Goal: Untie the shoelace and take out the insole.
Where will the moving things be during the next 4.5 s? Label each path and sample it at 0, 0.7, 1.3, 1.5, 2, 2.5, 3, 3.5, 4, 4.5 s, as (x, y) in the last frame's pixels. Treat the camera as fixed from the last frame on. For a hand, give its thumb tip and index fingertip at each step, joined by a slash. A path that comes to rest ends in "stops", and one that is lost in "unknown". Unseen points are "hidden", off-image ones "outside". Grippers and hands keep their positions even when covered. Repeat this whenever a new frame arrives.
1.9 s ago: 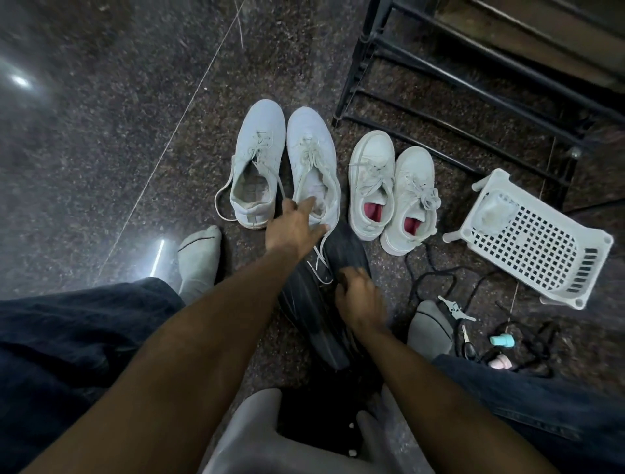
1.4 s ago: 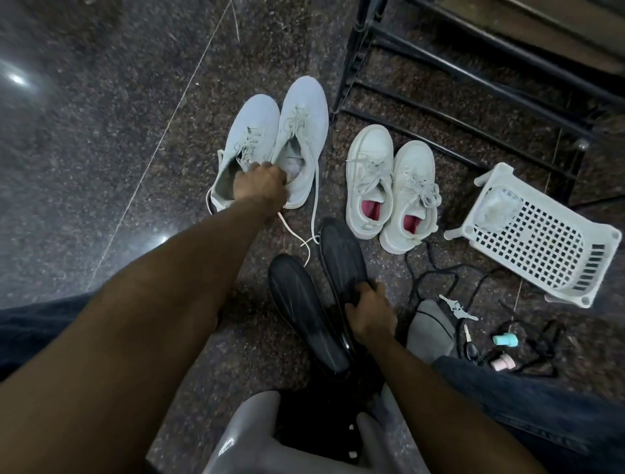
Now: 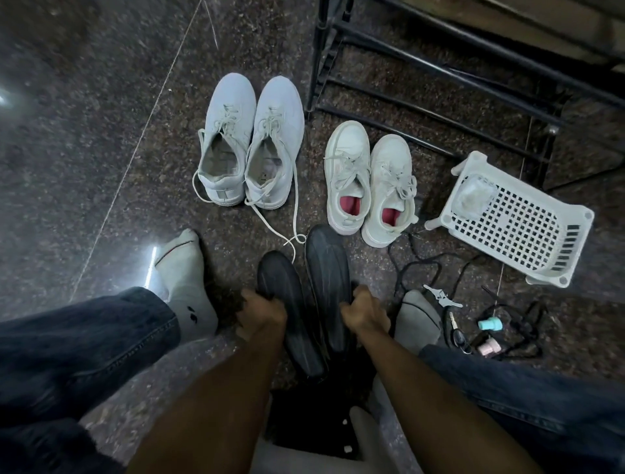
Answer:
small cream sneaker: (348, 177) (348, 177) (349, 175) (352, 175) (349, 164) (348, 169) stops
small cream sneaker: (390, 191) (391, 187) (385, 223) (385, 224) (375, 266) (368, 279) stops
black insole: (290, 313) (269, 245) (269, 258) stops
left hand: (276, 300)/(256, 300) (262, 237)/(259, 226) (349, 236)/(359, 202) (354, 236)/(364, 206) (352, 228)/(354, 209) (369, 289)/(369, 288) (367, 239)/(380, 241) (362, 259)/(361, 238) (367, 307)/(360, 291) (366, 294)/(352, 275)
right hand: (344, 301)/(356, 293) (362, 249)/(363, 235) (388, 272)/(382, 259) (389, 275)/(383, 253) (362, 317)/(365, 302) (387, 318)/(385, 312) (396, 308)/(396, 300) (379, 299)/(374, 286) (456, 223)/(450, 225) (383, 306)/(392, 291)

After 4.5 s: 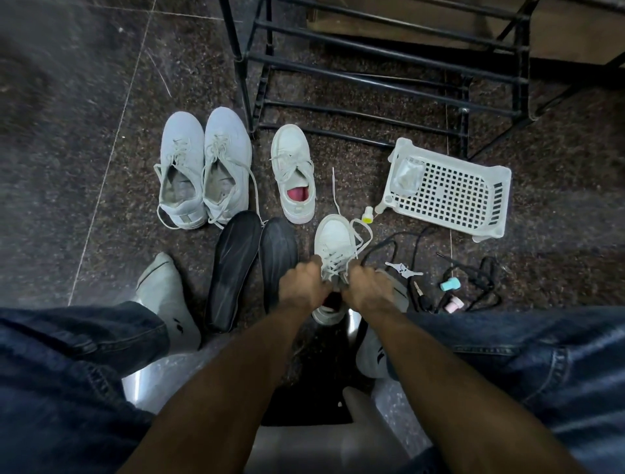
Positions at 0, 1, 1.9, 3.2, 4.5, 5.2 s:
small cream sneaker: (334, 268) (331, 262) (332, 262) (330, 265) (344, 168) (337, 166)
pink insole: hidden hidden hidden (335, 292) (357, 184) (326, 272)
left hand: (329, 278)/(315, 265) (330, 274)/(329, 269) (331, 268)/(332, 268) (337, 268)/(335, 264) (342, 163)/(344, 160) (303, 205)/(308, 180)
right hand: (346, 285)/(353, 271) (350, 279)/(353, 273) (326, 299)/(332, 285) (339, 292)/(353, 296) (350, 205)/(376, 184) (310, 305)/(346, 275)

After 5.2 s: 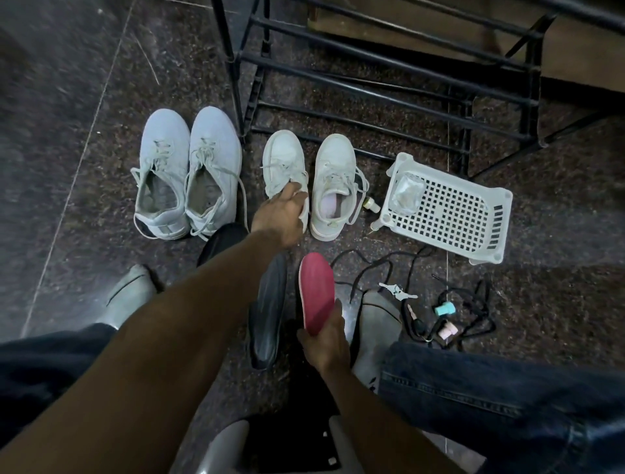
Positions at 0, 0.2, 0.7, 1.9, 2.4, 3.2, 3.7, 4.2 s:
small cream sneaker: (285, 179) (285, 180) (285, 181) (286, 201) stops
left hand: (295, 221)/(302, 194) (297, 219)/(305, 187) (289, 224)/(292, 211) (272, 135)/(271, 134) (288, 209)/(282, 200) (266, 212)/(271, 207) (287, 216)/(282, 213) (292, 189)/(285, 190)
right hand: (298, 330)/(338, 298) (308, 314)/(339, 284) (311, 308)/(324, 292) (306, 227)/(309, 221) (300, 217)/(306, 215) (317, 201)/(322, 195) (312, 203)/(316, 205) (303, 218)/(296, 210)

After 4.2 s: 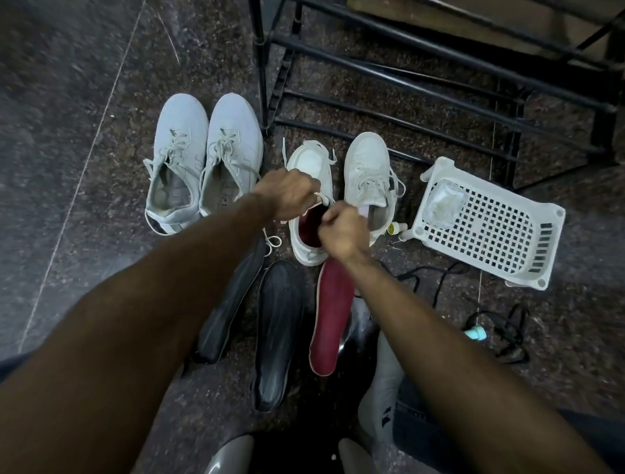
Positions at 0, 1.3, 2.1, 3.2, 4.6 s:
pink insole: (311, 227) hidden (337, 233) (342, 276) (375, 325)
left hand: (317, 193)/(308, 193) (322, 190)/(316, 191) (319, 194)/(319, 196) (319, 244)/(300, 246) (319, 325)/(330, 320)
right hand: (327, 227)/(320, 218) (311, 214)/(315, 215) (352, 226)/(349, 221) (354, 285)/(355, 289) (384, 329)/(381, 323)

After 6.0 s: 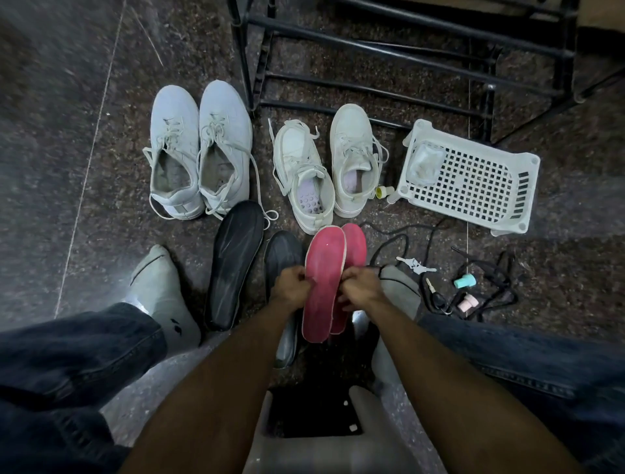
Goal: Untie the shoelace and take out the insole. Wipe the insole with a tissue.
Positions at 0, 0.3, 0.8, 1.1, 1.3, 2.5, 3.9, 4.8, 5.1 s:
pink insole: (351, 274) (346, 277) (359, 283) stops
white tissue: hidden hidden hidden hidden hidden (424, 156) (336, 277) (326, 280) (326, 285)
left hand: (316, 279)/(315, 283) (306, 282)/(308, 287) (312, 280)/(315, 278) (307, 275)/(303, 268) (305, 269)/(305, 262) (297, 215)/(288, 201) (332, 278)/(333, 266) (310, 277)/(313, 270) (320, 280)/(323, 271)
right hand: (343, 287)/(336, 283) (348, 280)/(354, 280) (374, 284)/(369, 284) (366, 280)/(376, 268) (358, 284)/(356, 276) (418, 163)/(418, 162) (333, 272)/(336, 275) (335, 270)/(328, 268) (333, 276)/(329, 270)

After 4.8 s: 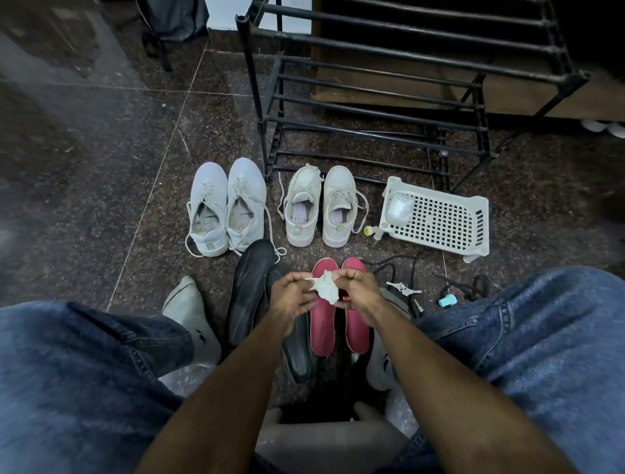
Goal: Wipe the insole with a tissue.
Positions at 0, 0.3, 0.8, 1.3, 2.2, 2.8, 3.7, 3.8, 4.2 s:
pink insole: (323, 309) (323, 309) (323, 309) (323, 309) (330, 299) (318, 269) (337, 258) (335, 257) (334, 248)
white tissue: (325, 286) (325, 290) (324, 284) (325, 293) (342, 294) (320, 253) (323, 212) (323, 213) (331, 218)
left hand: (312, 285)/(314, 278) (321, 286)/(322, 280) (315, 281)/(315, 281) (321, 298)/(321, 292) (320, 282)/(321, 285) (303, 239)/(334, 248) (320, 218)/(361, 231) (318, 216)/(359, 228) (317, 213)/(355, 222)
right hand: (332, 277)/(327, 276) (330, 281)/(327, 277) (333, 282)/(328, 280) (325, 295)/(328, 292) (340, 295)/(343, 293) (317, 250)/(323, 256) (327, 212)/(327, 216) (326, 215)/(327, 220) (337, 214)/(333, 215)

